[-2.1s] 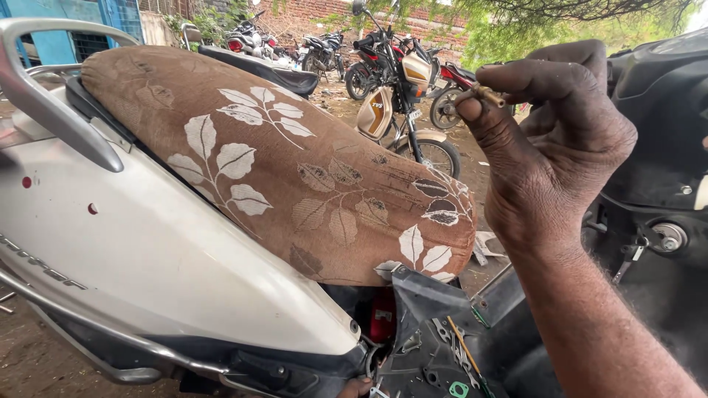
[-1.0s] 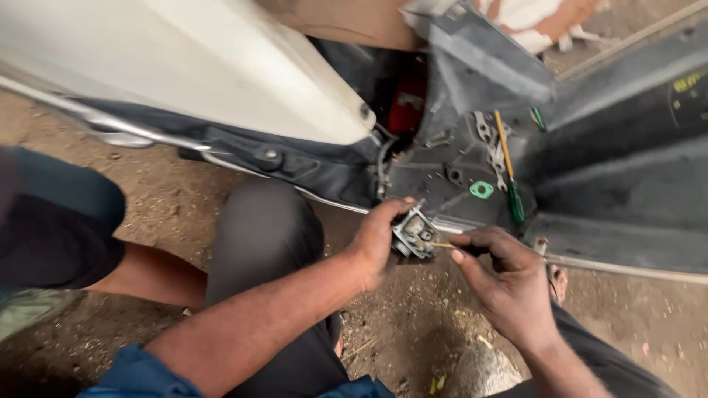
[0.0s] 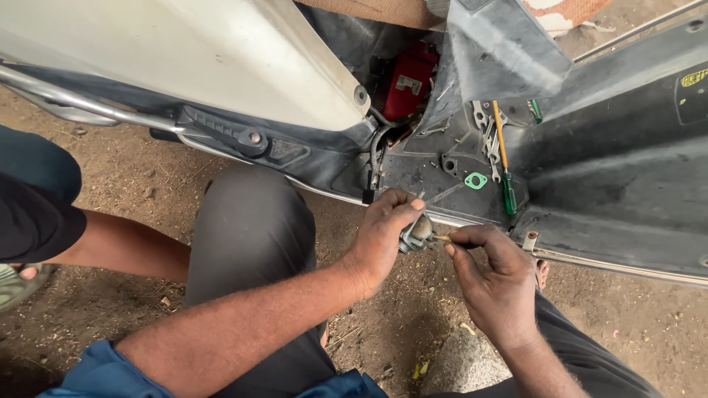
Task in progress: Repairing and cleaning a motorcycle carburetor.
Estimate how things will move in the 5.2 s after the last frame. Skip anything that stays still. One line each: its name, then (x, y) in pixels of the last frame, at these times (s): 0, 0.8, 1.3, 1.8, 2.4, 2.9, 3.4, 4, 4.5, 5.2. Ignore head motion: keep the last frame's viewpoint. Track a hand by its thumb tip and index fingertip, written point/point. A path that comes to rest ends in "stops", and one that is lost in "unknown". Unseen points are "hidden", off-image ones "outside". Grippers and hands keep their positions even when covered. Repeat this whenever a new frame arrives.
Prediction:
metal carburetor body: (416, 233) (421, 232) (421, 234) (422, 236) (422, 231) (408, 221) (419, 234) (416, 240) stops
left hand: (417, 203)/(419, 212) (423, 203)/(420, 210) (423, 206)/(422, 212) (425, 206)/(425, 215) (421, 204)/(420, 220) (410, 188)/(414, 200) (419, 203)/(424, 212) (419, 208)/(420, 221) stops
right hand: (448, 249)/(452, 241) (437, 247)/(451, 246) (442, 247)/(452, 225) (444, 246)/(454, 222) (440, 246)/(450, 219) (429, 216)/(441, 202) (434, 244)/(445, 220) (435, 249)/(448, 224) (435, 254)/(448, 227) (433, 252)/(443, 229)

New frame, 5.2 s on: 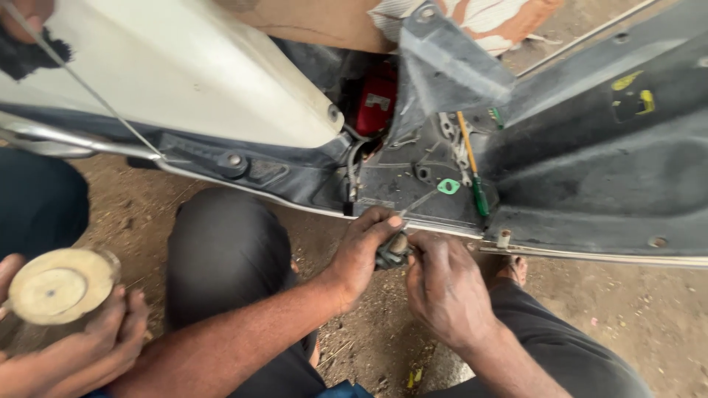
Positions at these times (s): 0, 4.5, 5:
metal carburetor body: (393, 250) (338, 202) (342, 210)
left hand: (397, 219)/(399, 230) (332, 171)/(333, 178) (338, 186)/(337, 194)

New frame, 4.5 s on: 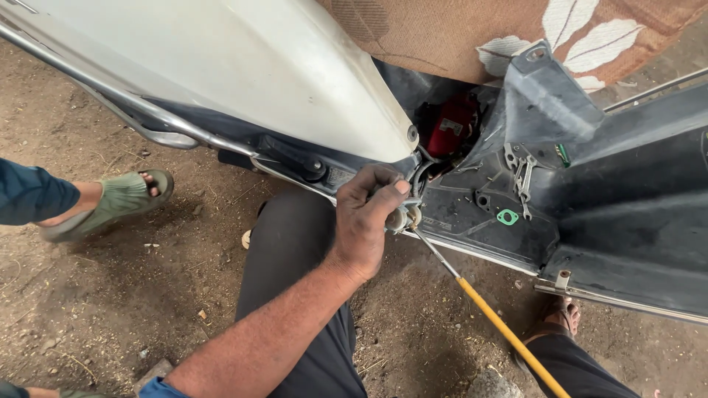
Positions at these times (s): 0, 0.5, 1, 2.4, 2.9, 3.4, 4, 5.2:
metal carburetor body: (404, 216) (407, 224) (420, 229) hidden hidden hidden (502, 230) (501, 235)
metal carburetor float bowl cover: hidden hidden hidden (457, 155) (491, 170) (533, 190) (567, 266) (629, 280)
long screwdriver with yellow shaft and green handle: hidden hidden (615, 347) (527, 191) (554, 217) stops
left hand: (403, 186)/(402, 193) (407, 201)/(404, 208) (410, 187)/(421, 202) unknown

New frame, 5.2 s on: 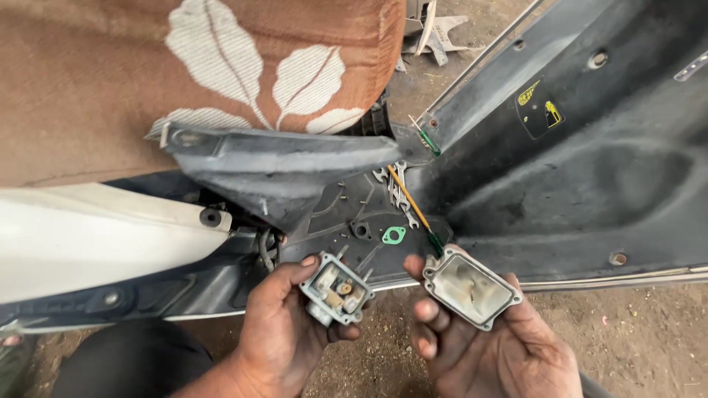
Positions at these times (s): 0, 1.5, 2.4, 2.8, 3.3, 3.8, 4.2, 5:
small brass carburetor jet: (345, 289) (371, 281) (384, 290) hidden hidden hidden hidden hidden
metal carburetor body: (335, 292) (352, 287) (358, 292) (357, 299) (358, 303) (360, 305) (361, 312) (381, 299)
metal carburetor float bowl cover: (471, 287) (408, 350) (413, 285) (395, 287) (376, 288) (377, 290) (376, 297) (395, 290)
left hand: (304, 260)/(343, 266) (322, 287)/(347, 252) (353, 298)/(357, 264) (349, 309)/(364, 268) (335, 300)/(361, 266) (339, 310)/(366, 270) (332, 305)/(372, 273) (420, 347)/(407, 270)
right hand: (516, 278)/(451, 247) (421, 357)/(394, 301) (411, 286)/(418, 259) (387, 296)/(397, 274) (374, 326)/(384, 270) (369, 333)/(385, 273) (359, 338)/(379, 276) (489, 311)/(494, 237)

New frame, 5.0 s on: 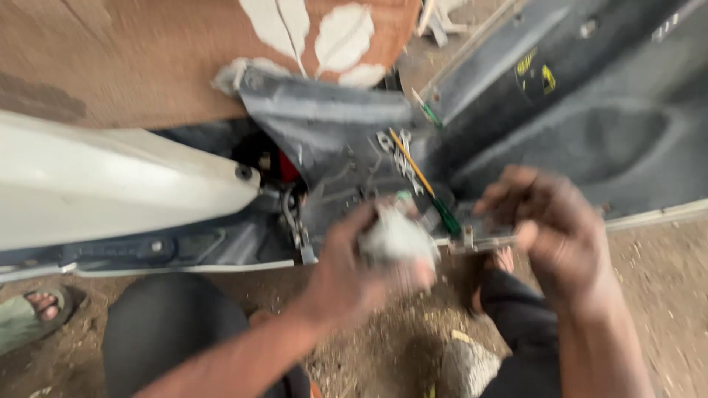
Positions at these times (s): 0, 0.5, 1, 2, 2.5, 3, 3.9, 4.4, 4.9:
metal carburetor body: (387, 243) (405, 290) (390, 269) (383, 275) (371, 269) stops
metal carburetor float bowl cover: (398, 240) (409, 284) (396, 267) (385, 270) (372, 265) stops
left hand: (423, 277)/(410, 221) (441, 321)/(435, 283) (427, 289)/(406, 255) (415, 307)/(386, 258) (400, 300)/(363, 236) (397, 302)/(362, 241) stops
right hand: (484, 253)/(488, 189) (383, 182)/(381, 171) (375, 182)/(377, 178) (401, 269)/(399, 261) (383, 263)/(388, 259) (389, 261)/(392, 256) (385, 255)/(391, 256) (388, 260)/(392, 257) (381, 256)/(391, 256)

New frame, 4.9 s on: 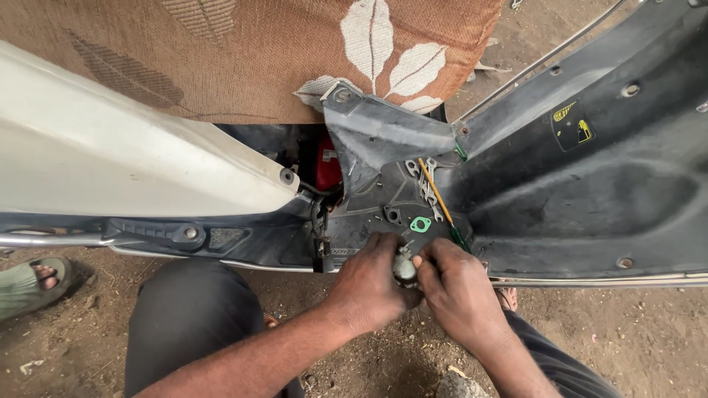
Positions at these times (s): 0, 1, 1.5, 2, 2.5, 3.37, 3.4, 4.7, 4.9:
metal carburetor body: (405, 273) (407, 276) (409, 271) (400, 264) (392, 257) (395, 263) (395, 263) (385, 273) (384, 273)
metal carburetor float bowl cover: (405, 266) (407, 270) (410, 268) (403, 261) (397, 254) (400, 259) (401, 259) (391, 264) (391, 266)
left hand: (422, 307)/(399, 248) (425, 313)/(400, 258) (431, 307)/(404, 263) (416, 313)/(402, 262) (430, 280)/(400, 246) (415, 259)/(401, 246) (415, 259)/(401, 246) (392, 251)/(397, 250) (393, 251)/(397, 252)
right hand: (417, 262)/(425, 265) (416, 266)/(425, 261) (418, 216)/(422, 225) (396, 186)/(390, 174) (461, 240)/(457, 233) (437, 276)/(429, 267) (436, 277)/(428, 268) (417, 275)/(419, 260) (415, 276)/(421, 267)

